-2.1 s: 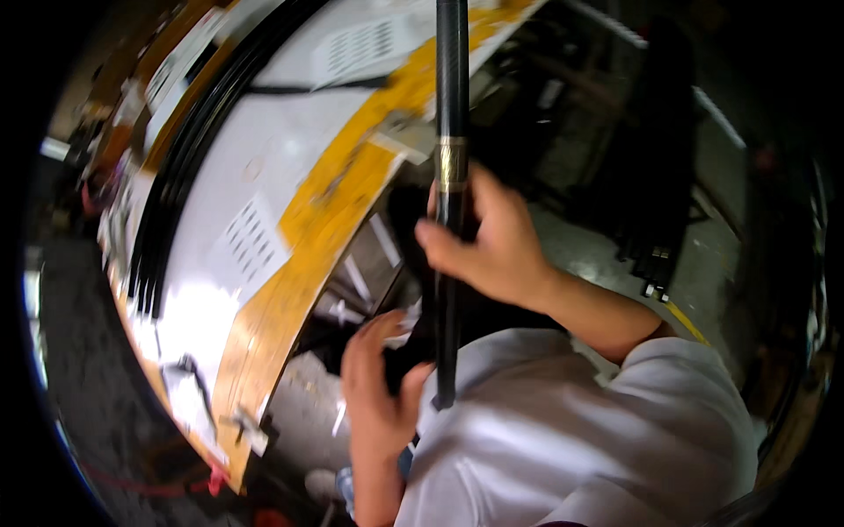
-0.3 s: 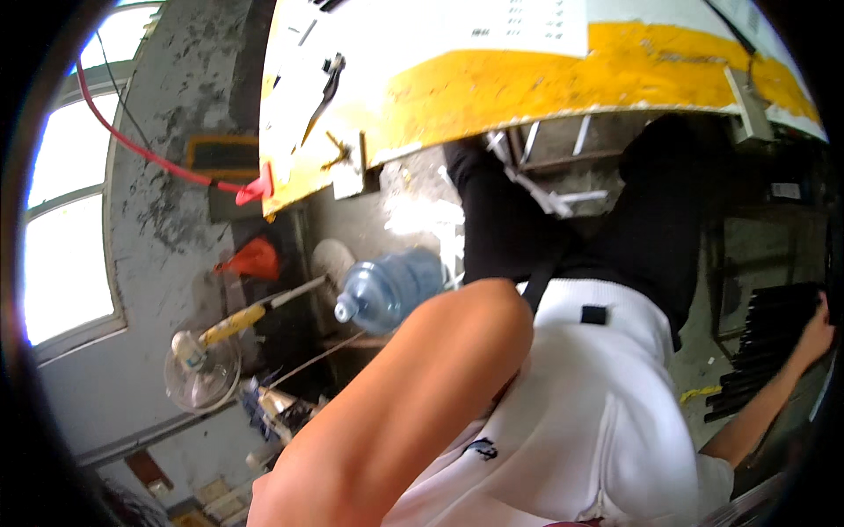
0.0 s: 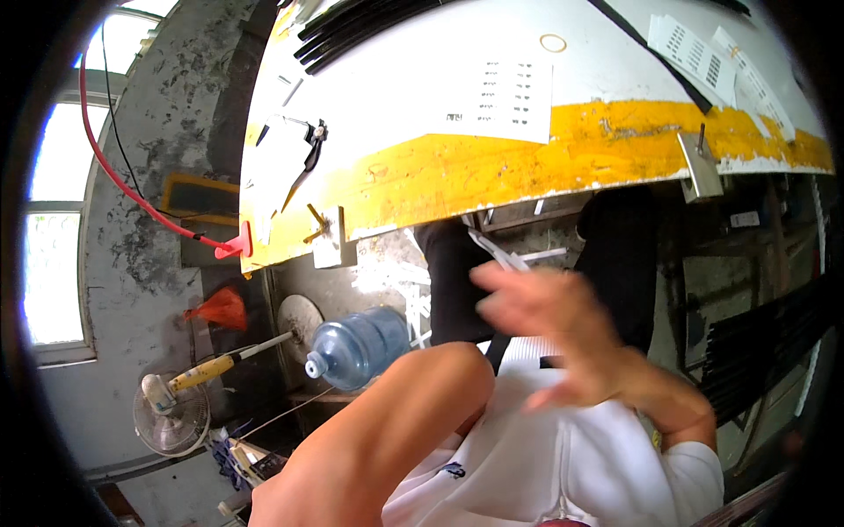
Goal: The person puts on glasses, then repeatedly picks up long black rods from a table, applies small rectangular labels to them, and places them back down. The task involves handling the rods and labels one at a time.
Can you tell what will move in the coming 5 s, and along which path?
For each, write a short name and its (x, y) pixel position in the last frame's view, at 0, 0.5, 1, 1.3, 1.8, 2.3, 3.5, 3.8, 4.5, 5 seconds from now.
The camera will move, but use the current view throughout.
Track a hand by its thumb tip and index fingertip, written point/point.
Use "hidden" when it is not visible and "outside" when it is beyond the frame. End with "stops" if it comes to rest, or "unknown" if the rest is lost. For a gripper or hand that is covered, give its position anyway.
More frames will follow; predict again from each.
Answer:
long black rod with gold band: hidden hidden hidden hidden outside (485, 1) (456, 201) (462, 191) stops
left hand: outside (207, 476)/(240, 493) (237, 300)/(264, 315) (244, 256)/(271, 273) (271, 250)/(304, 262) (386, 218)/(356, 190) (381, 224)/(372, 190) (383, 216)/(381, 185) (387, 185)/(376, 160) (433, 116)/(421, 108)
right hand: (529, 400)/(504, 308) (562, 48)/(548, 36) outside outside outside outside (653, 163)/(636, 142) (642, 163)/(628, 142) (555, 136)/(534, 90) (474, 150)/(460, 83)

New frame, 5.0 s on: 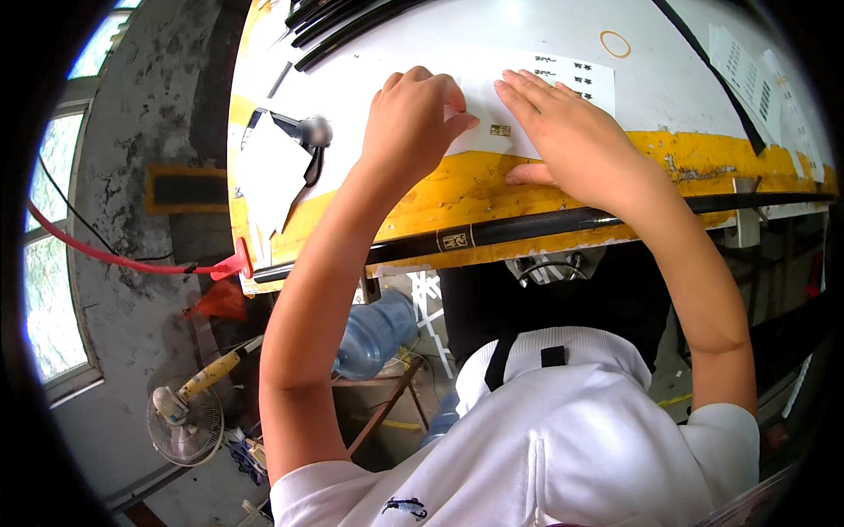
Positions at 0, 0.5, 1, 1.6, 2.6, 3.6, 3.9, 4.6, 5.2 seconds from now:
small gold label on clear film: (500, 130) (497, 124) (437, 172) (472, 288) (487, 298) (475, 275) (472, 285) (475, 275) (470, 248)
left hand: (465, 117)/(448, 104) (454, 123)/(450, 117) (400, 165)/(384, 164) (462, 285)/(400, 264) (450, 299)/(437, 308) (436, 276)/(423, 284) (443, 301)/(427, 295) (438, 278)/(424, 291) (438, 252)/(427, 268)
right hand: (516, 166)/(504, 81) (512, 170)/(504, 84) (513, 169)/(504, 79) (519, 300)/(511, 279) (508, 297)/(508, 295) (504, 276)/(508, 257) (484, 287)/(491, 255) (498, 264)/(503, 263) (488, 243)/(491, 246)

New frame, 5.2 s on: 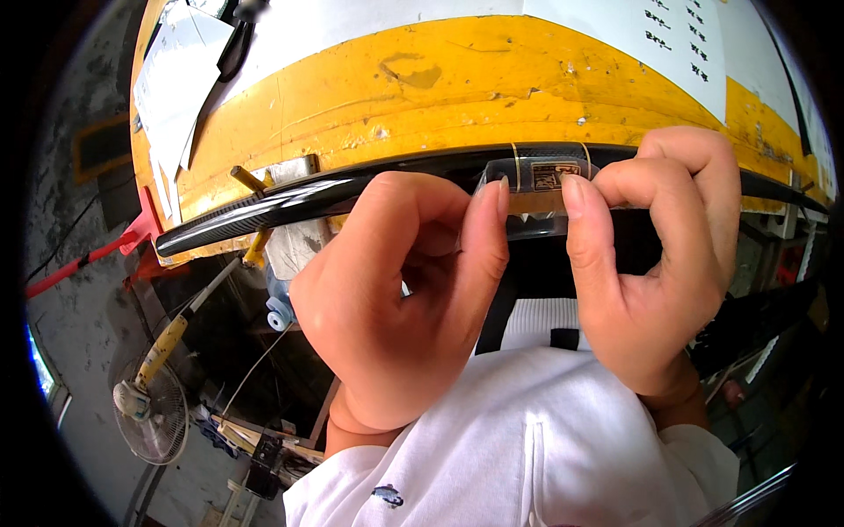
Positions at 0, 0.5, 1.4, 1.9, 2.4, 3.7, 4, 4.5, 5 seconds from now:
long black rod with gold band: (593, 161) (593, 161) (593, 161) (593, 161) (593, 161) (774, 259) (770, 267) (780, 287) (761, 345)
small gold label on clear film: (543, 187) (545, 186) (546, 183) (554, 178) (546, 176) (746, 306) (744, 306) (754, 317) hidden
left hand: (485, 191)/(462, 222) (489, 188)/(460, 219) (489, 187)/(460, 223) (482, 188)/(458, 218) (478, 186)/(451, 217) (660, 370)/(677, 328) (663, 376)/(668, 329) (675, 364)/(699, 328) (676, 324)/(700, 309)
right hand: (582, 184)/(603, 195) (581, 186)/(604, 197) (593, 190)/(616, 193) (545, 237)/(514, 161) (559, 245)/(499, 150) (698, 380)/(726, 324) (729, 363)/(754, 293) (732, 367)/(745, 346) (748, 339)/(746, 346)

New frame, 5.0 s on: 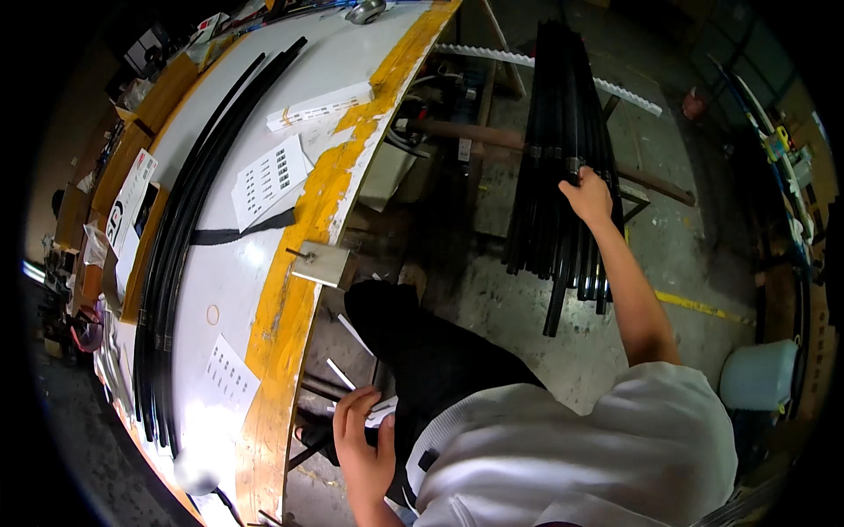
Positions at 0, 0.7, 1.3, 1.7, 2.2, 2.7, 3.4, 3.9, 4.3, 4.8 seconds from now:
long black rod with gold band: hidden hidden hidden hidden (166, 266) (198, 328) (308, 405) (323, 406) (312, 404) (306, 411)
white label sheet with black characters: (227, 379) (227, 379) (227, 379) (227, 379) (227, 379) (227, 379) (227, 379) (227, 379) (227, 379) (253, 387)
left hand: (386, 418)/(375, 398) (403, 396)/(385, 377) (300, 432)/(285, 422) (290, 489)/(279, 484) (273, 479)/(261, 471) (241, 478)/(213, 478) (271, 491)/(248, 480) (279, 497)/(261, 485) (258, 470)/(228, 455) (250, 392)/(221, 364)
right hand: (562, 183)/(577, 176) (569, 157)/(592, 156) (239, 201)/(232, 200) (170, 220)/(159, 227) (178, 221)/(163, 229) (190, 205)/(165, 220) (288, 310)/(257, 329) (296, 350)/(272, 356) (294, 349)/(263, 349) (278, 352)/(266, 356)

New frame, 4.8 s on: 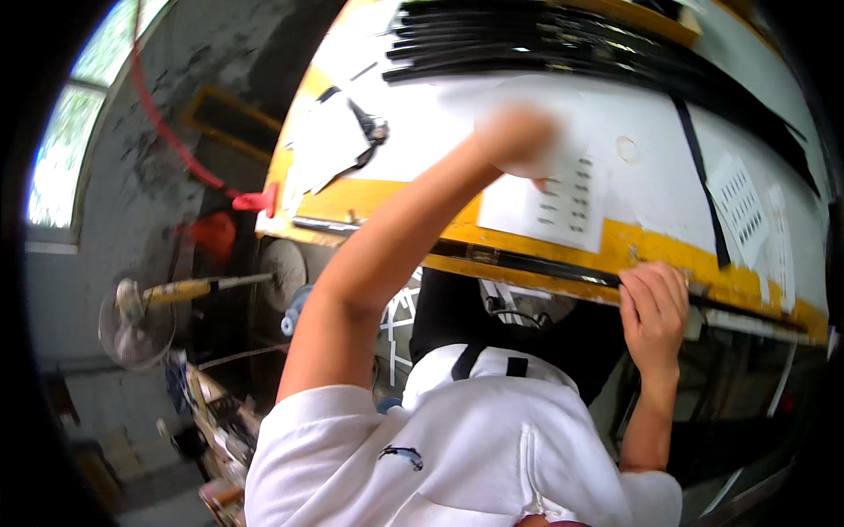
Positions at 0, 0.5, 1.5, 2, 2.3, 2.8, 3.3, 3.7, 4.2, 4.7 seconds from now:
long black rod with gold band: (527, 262) (549, 267) stops
white label sheet with black characters: (545, 195) (509, 121) (320, 129) (296, 152) (296, 152) (313, 152) (300, 116) (325, 133) stops
left hand: (538, 190)/(556, 142) (505, 144)/(493, 137) (337, 235)/(352, 232) (349, 261)/(360, 255) (355, 251)/(366, 245) (335, 286)/(344, 278) (334, 284)/(342, 278) (337, 291)/(343, 283) (403, 286)/(408, 282) (524, 316)/(521, 303)
right hand: (632, 288)/(630, 277) (625, 228)/(627, 191) (381, 104)/(396, 106) (411, 115)/(415, 102) (398, 124)/(392, 105) (352, 141)/(322, 107) (352, 89)/(363, 92) (383, 110)/(395, 112) (695, 172)/(701, 170) (739, 238)/(755, 211)

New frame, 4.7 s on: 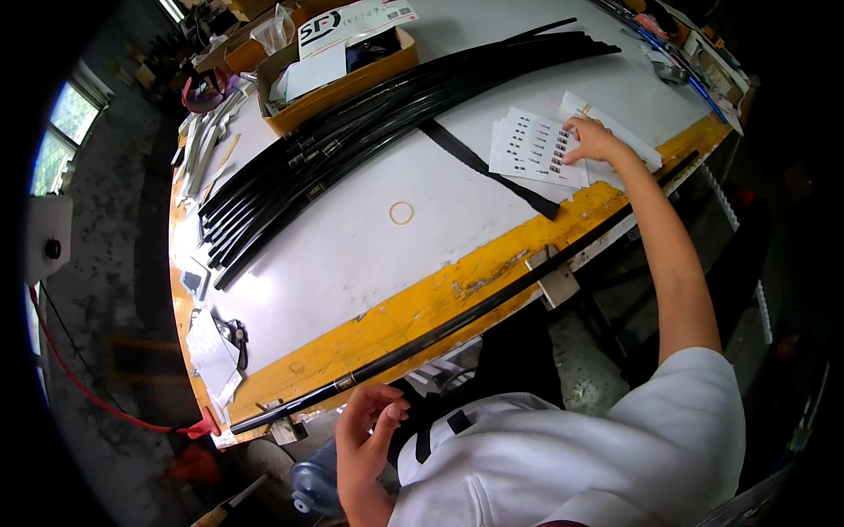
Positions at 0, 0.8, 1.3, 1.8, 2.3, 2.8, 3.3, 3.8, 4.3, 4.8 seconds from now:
white label sheet with gold rectangular labels: (541, 146) (513, 115) (331, 317) (362, 332) (388, 262) (367, 270) stops
left hand: (398, 405)/(395, 395) (421, 400)/(410, 389) (346, 378)/(335, 343) (342, 368)/(344, 365) (355, 332)/(333, 302) (367, 325)/(357, 290) (374, 331)/(360, 290) stops
right hand: (569, 164)/(567, 128) (569, 111)/(570, 116) (422, 278)/(426, 275) (380, 269)/(381, 207) (412, 265)/(401, 219) (369, 260)/(352, 234) (360, 255)/(352, 243) (355, 253)/(345, 238) (357, 251)/(349, 240) (354, 240)/(351, 231)

